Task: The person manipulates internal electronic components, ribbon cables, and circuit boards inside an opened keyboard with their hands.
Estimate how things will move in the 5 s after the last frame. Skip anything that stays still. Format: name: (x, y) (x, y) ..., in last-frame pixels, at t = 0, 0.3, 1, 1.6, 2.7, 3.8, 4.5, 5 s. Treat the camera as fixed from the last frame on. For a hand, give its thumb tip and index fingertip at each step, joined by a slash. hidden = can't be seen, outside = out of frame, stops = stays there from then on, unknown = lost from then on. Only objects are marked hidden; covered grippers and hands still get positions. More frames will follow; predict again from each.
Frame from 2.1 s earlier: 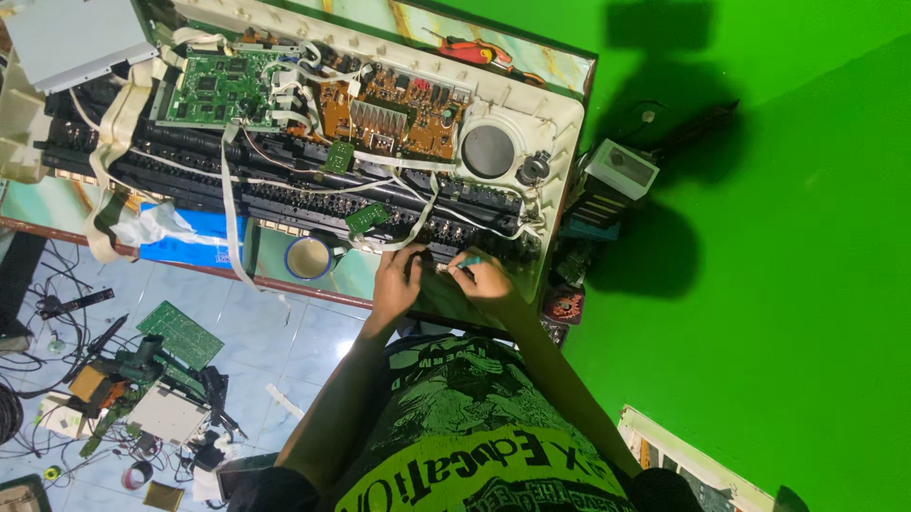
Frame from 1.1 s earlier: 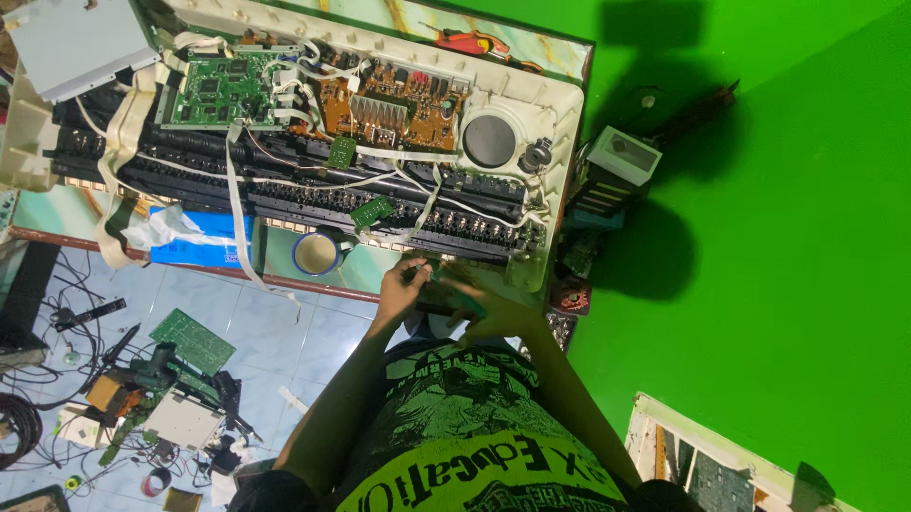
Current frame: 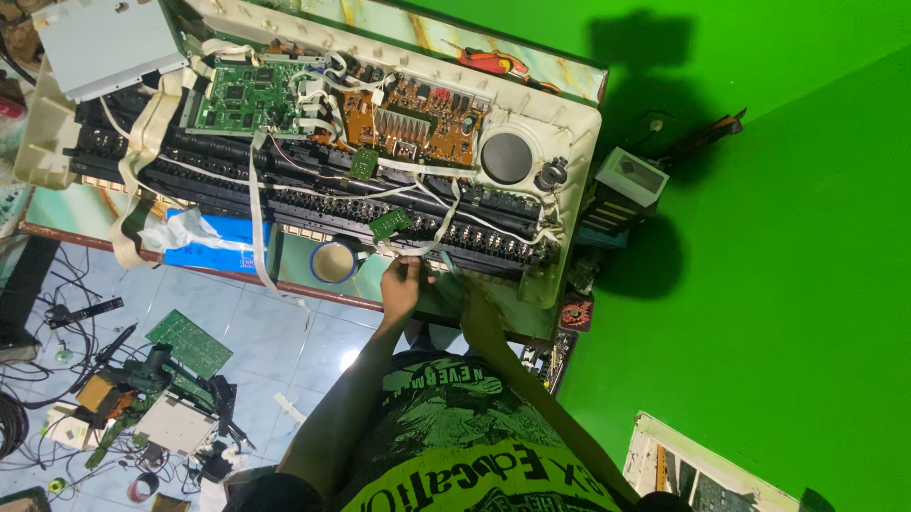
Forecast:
teal toothbrush: (450, 267) (441, 271) (445, 266) (466, 256) (475, 255) (487, 270) hidden hidden
left hand: (415, 260)/(417, 263) (419, 261)/(422, 263) (421, 263)/(424, 266) (437, 257)/(437, 256) (438, 260)/(435, 253) (481, 272)/(481, 262) (518, 266)/(519, 255) (515, 266)/(521, 254)
right hand: (468, 301)/(467, 281) (456, 289)/(449, 282) (466, 297)/(469, 281) (463, 293)/(463, 290) (472, 289)/(474, 280) (498, 300)/(501, 290) (532, 305)/(542, 297) (534, 301)/(539, 288)

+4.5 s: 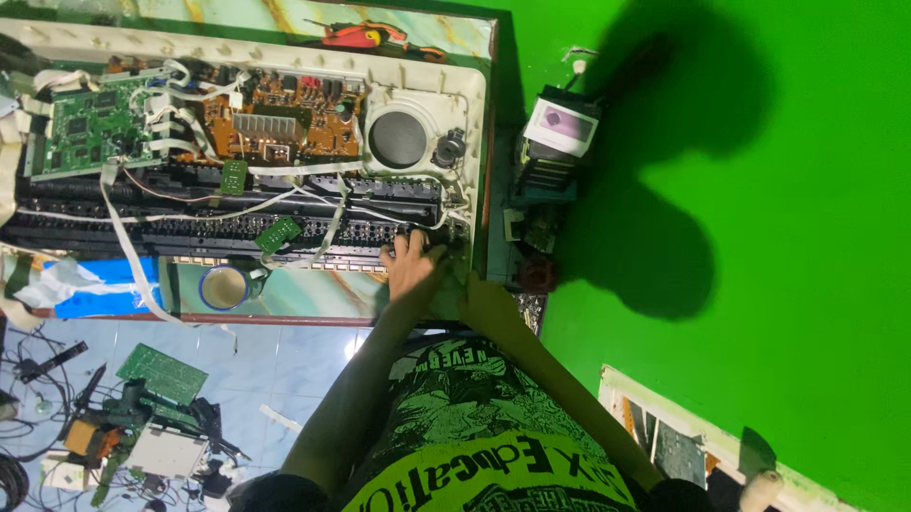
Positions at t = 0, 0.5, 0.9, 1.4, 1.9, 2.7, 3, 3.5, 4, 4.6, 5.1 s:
teal toothbrush: hidden hidden hidden (447, 281) (450, 284) (451, 275) (456, 277) (453, 269) (394, 263) (292, 343) (285, 360)
left hand: (442, 261)/(442, 249) (442, 260)/(446, 247) (436, 267)/(441, 247) (428, 280)/(448, 259) (426, 274)/(438, 268) (438, 258)/(439, 248) (435, 255)/(434, 249) (425, 265)/(426, 259) (388, 287)/(383, 289) (316, 356)/(315, 362) (309, 361)/(312, 368)
right hand: (462, 300)/(473, 288) (465, 294)/(470, 279) (462, 313)/(471, 306) (456, 315)/(462, 306) (452, 319)/(469, 308) (455, 306)/(467, 306) (462, 309)/(473, 295) (455, 297)/(470, 264) (409, 282)/(407, 275) (315, 344)/(315, 340) (306, 357)/(310, 353)

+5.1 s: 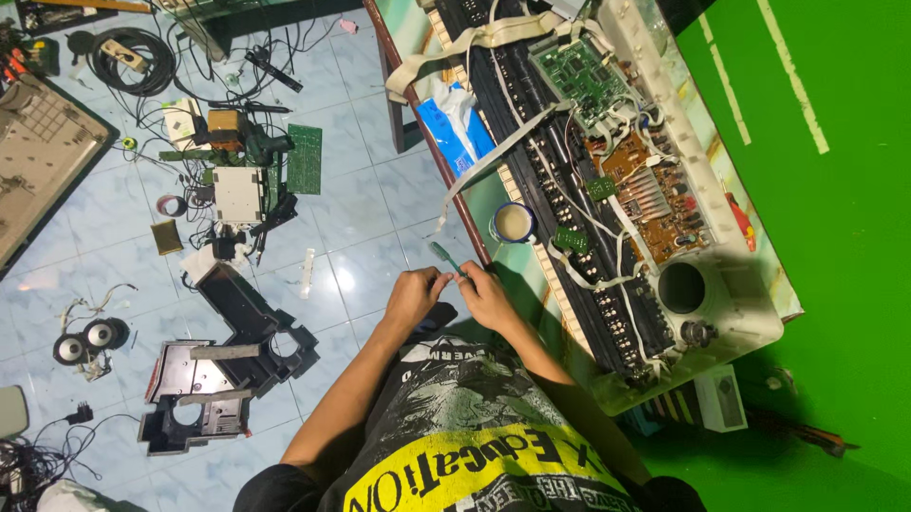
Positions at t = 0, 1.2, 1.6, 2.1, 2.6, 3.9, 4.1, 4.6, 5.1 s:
teal toothbrush: (447, 260) (475, 256) (473, 253) (474, 253) (458, 276) hidden hidden hidden (566, 357)
left hand: (448, 278)/(438, 283) (472, 258)/(464, 244) (472, 255)/(466, 245) (459, 270)/(456, 271) (453, 285)/(450, 281) (574, 351)/(576, 342) stops
right hand: (459, 278)/(461, 278) (476, 274)/(477, 277) (472, 274)/(473, 274) (475, 271)/(475, 268) (468, 293)/(468, 287) (555, 383)/(568, 383) (551, 372)/(563, 371) (550, 374)/(559, 370) (549, 383)/(557, 377)

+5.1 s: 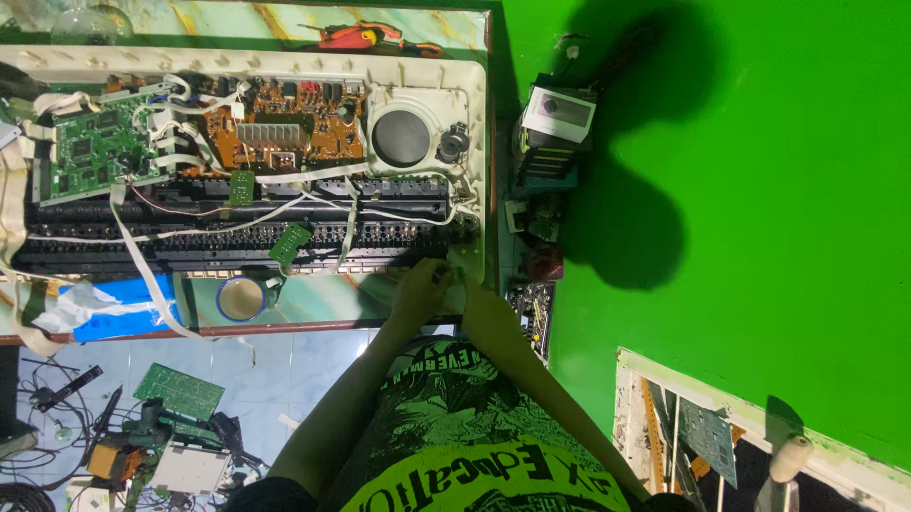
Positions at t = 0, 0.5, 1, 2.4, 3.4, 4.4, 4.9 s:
right hand: (474, 308)/(474, 294) (469, 302)/(475, 295) (463, 296)/(459, 264) (465, 298)/(470, 298) (466, 309)/(467, 301) (478, 306)/(487, 291) (474, 307)/(476, 293)

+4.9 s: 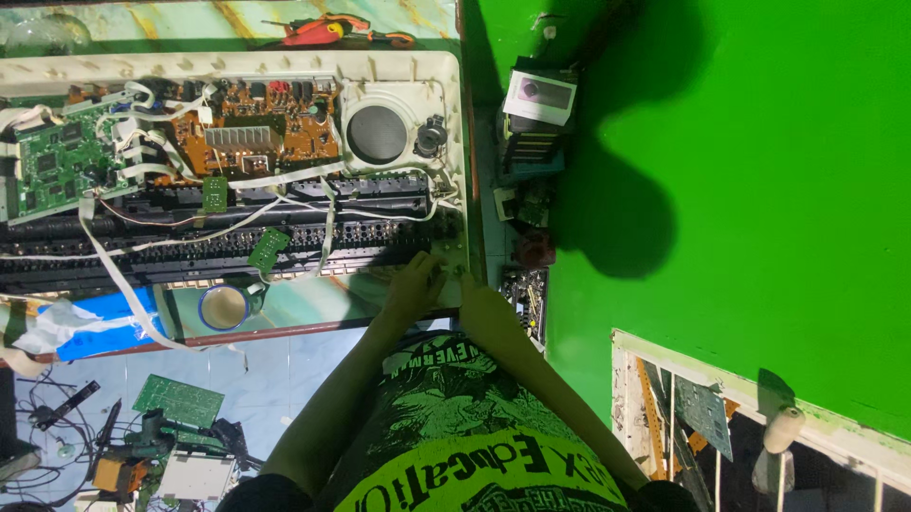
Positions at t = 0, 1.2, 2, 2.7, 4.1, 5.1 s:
teal toothbrush: hidden (457, 262) (471, 253) (486, 270) (484, 252) (485, 266)
left hand: (444, 275)/(444, 263) (445, 276)/(444, 266) (454, 264)/(453, 256) (462, 266)/(457, 262) stops
right hand: (470, 299)/(471, 286) (468, 283)/(471, 265) (480, 285)/(481, 266) (502, 287)/(502, 276) (492, 270)/(491, 243) (509, 289)/(506, 271)

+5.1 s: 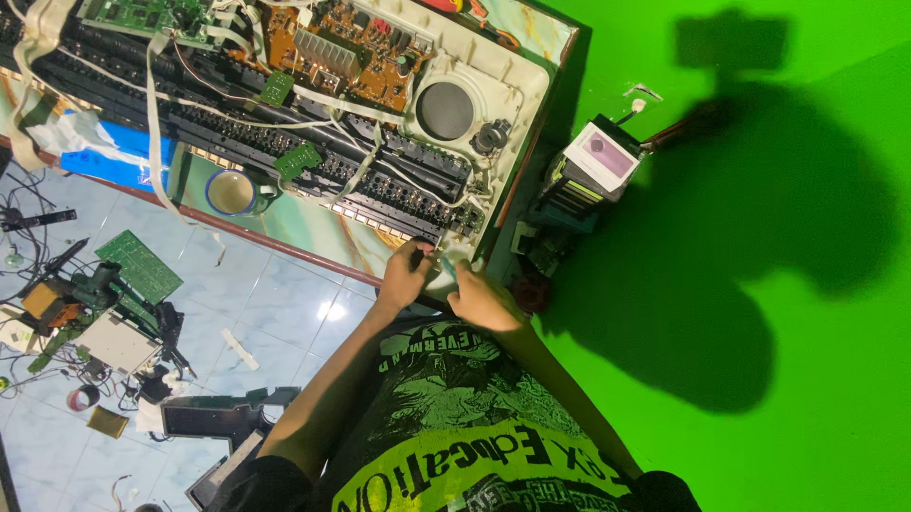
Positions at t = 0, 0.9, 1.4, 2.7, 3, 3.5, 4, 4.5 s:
teal toothbrush: (448, 269) (450, 263) (446, 270) (459, 273) (473, 258) (472, 267) (475, 264) (483, 245)
left hand: (428, 260)/(429, 249) (438, 270)/(438, 251) (439, 268)/(441, 250) (437, 264)/(436, 253) (435, 265)/(435, 255) (440, 276)/(440, 261) (446, 281)/(443, 272) (463, 271)/(457, 267)
right hand: (461, 300)/(466, 282) (454, 293)/(458, 266) (455, 291)/(453, 265) (489, 280)/(472, 270) (497, 266)/(501, 256) (501, 258)/(499, 258) (492, 248)/(489, 246) (492, 225)/(488, 225)

